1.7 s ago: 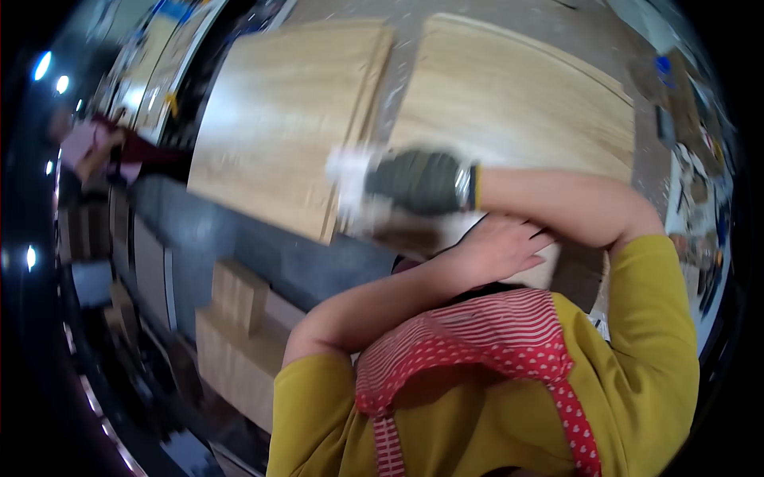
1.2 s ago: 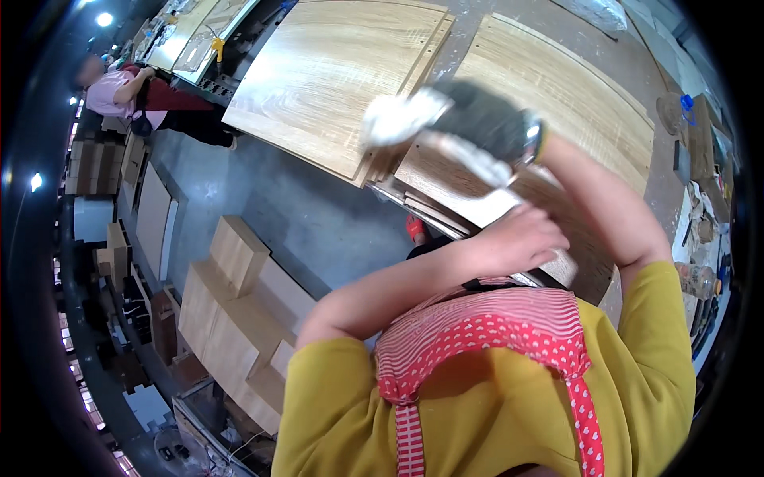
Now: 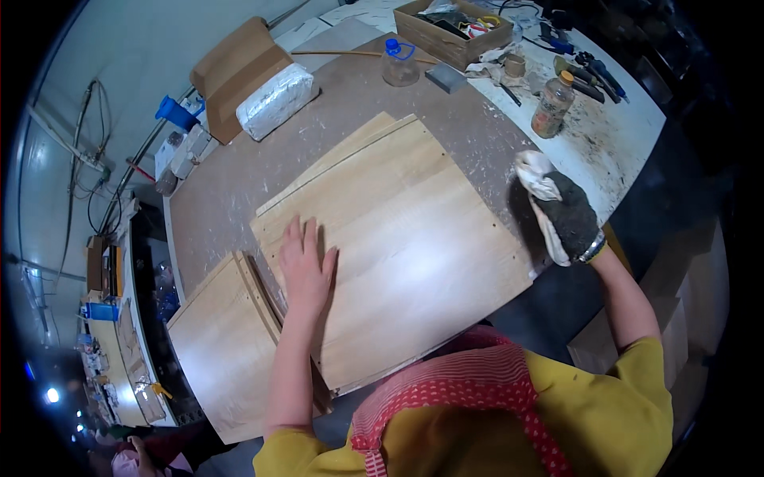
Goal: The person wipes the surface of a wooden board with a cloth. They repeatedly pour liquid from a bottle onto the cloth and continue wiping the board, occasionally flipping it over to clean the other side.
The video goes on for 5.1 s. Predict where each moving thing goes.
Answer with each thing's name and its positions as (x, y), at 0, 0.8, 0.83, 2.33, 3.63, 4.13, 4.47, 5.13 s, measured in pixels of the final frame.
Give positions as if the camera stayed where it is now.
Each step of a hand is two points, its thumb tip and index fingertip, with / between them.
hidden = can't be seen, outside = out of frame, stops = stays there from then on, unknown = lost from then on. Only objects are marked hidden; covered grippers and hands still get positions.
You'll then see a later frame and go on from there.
stained white cloth: (540, 193) (457, 239) stops
light wooden board with groove: (394, 250) (378, 229) (378, 228) (377, 236) (378, 228) stops
small grey sanding piece: (495, 74) (495, 74) (495, 74) (495, 74) (466, 70) (412, 101) (411, 101) (404, 110)
left hand: (332, 251)/(311, 221) (336, 182)/(322, 171) (336, 182)/(322, 171) (327, 183)/(316, 171) (333, 175)/(320, 165) stops
right hand: (541, 198)/(540, 184) (460, 184)/(438, 155) (459, 164)/(443, 142) (598, 99)/(586, 96) (484, 81)/(477, 64) (418, 113)/(413, 97) stops

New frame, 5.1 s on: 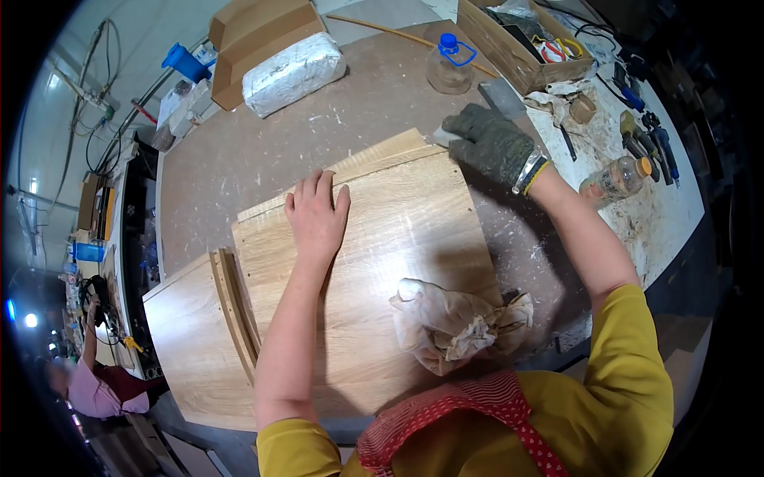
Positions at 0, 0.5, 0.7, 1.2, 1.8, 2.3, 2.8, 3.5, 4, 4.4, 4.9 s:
stained white cloth: (457, 326) (457, 326) (457, 326) (457, 326) (457, 326) (457, 326) (457, 326) (307, 231) (390, 182) (360, 214) (192, 184)
light wooden board with groove: (375, 268) (376, 268) (378, 269) (377, 270) (374, 263) (370, 261) (365, 262) (373, 275) (372, 285) (375, 284) (380, 276)
small grey sanding piece: (444, 137) (436, 133) (406, 146) (366, 165) (470, 129) (453, 134) (557, 127) stops
left hand: (344, 191)/(328, 173) (346, 190)/(330, 172) (346, 190)/(330, 172) (348, 189)/(330, 169) (345, 190)/(325, 170) (345, 190)/(326, 170) (341, 194)/(323, 174) (283, 259)/(261, 234) (310, 258)/(291, 224) (356, 255)/(333, 212) (199, 198)/(204, 186)
right hand: (461, 140)/(456, 120) (440, 145)/(438, 126) (411, 157)/(409, 140) (381, 167)/(379, 149) (466, 139)/(465, 123) (467, 148)/(469, 128) (500, 190)/(497, 150) (320, 255)/(306, 220) (393, 196)/(373, 153) (421, 300)/(408, 279) (413, 307)/(414, 255)

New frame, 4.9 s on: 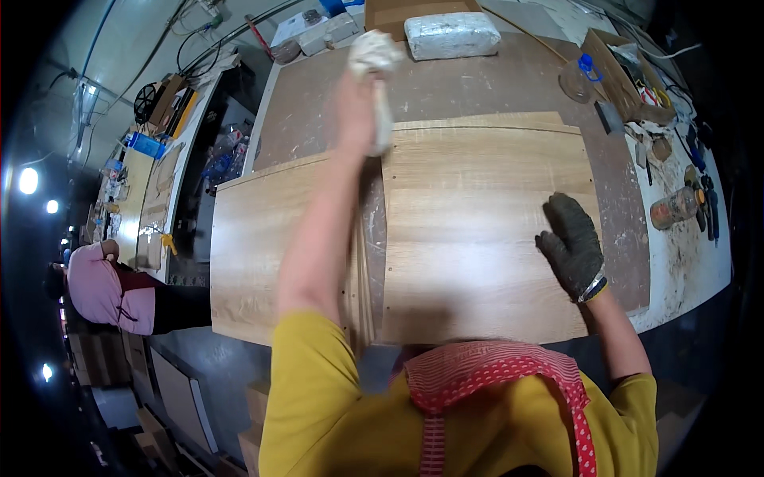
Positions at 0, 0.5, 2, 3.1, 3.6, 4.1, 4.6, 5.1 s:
stained white cloth: (376, 72) (642, 232) (378, 142) (620, 289) (651, 288) (661, 298) (669, 294) (674, 295)
light wooden board with groove: (487, 229) (492, 232) (503, 230) (492, 209) stops
plastic bottle with orange cap: (676, 207) (676, 207) (676, 207) (676, 207) (676, 207) (674, 193) (674, 260) (682, 232)
left hand: (381, 85)/(382, 81) (407, 286)/(375, 248) (418, 292)/(389, 262) (616, 265)/(611, 251) (656, 247)/(649, 246) (664, 217)/(662, 184) (646, 257)/(675, 252) (663, 221)/(682, 230)
right hand: (540, 244)/(553, 199) (638, 233)/(636, 214) (396, 156)/(388, 147) (645, 280)/(634, 262) (654, 303)/(639, 285) (666, 308)/(660, 293) (675, 299)/(670, 280) (676, 286)/(676, 274)

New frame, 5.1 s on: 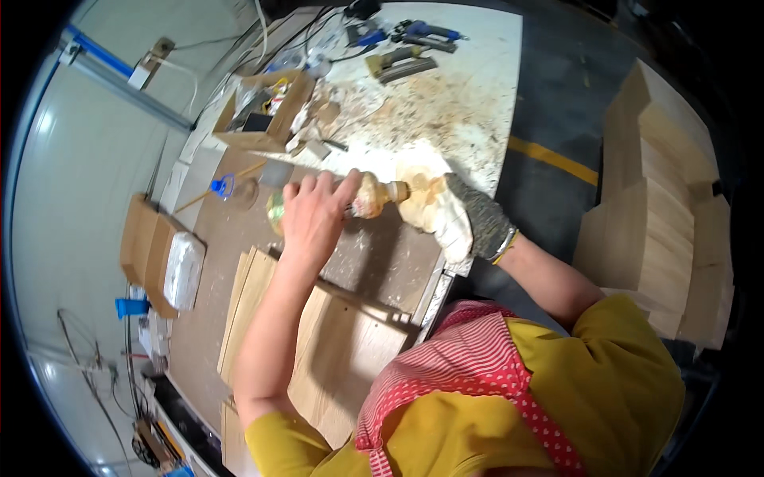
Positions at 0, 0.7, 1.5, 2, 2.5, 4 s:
stained white cloth: (432, 200) (454, 185) (241, 278) (226, 386) (224, 395) (212, 370)
light wooden board with groove: (322, 358) (301, 372) (281, 385) (272, 390) (267, 387) (277, 387)
plastic bottle with orange cap: (338, 199) (339, 136) stops
left hand: (336, 205)/(355, 174) (349, 151)/(334, 136) (308, 361)/(285, 349) (311, 373)/(294, 362) (310, 374)/(291, 364) (307, 369)/(286, 360)
right hand: (417, 201)/(407, 192) (460, 178)/(439, 178) (263, 283)/(243, 273) (240, 389)/(238, 392) (234, 394)/(233, 397) (218, 369)/(214, 364)

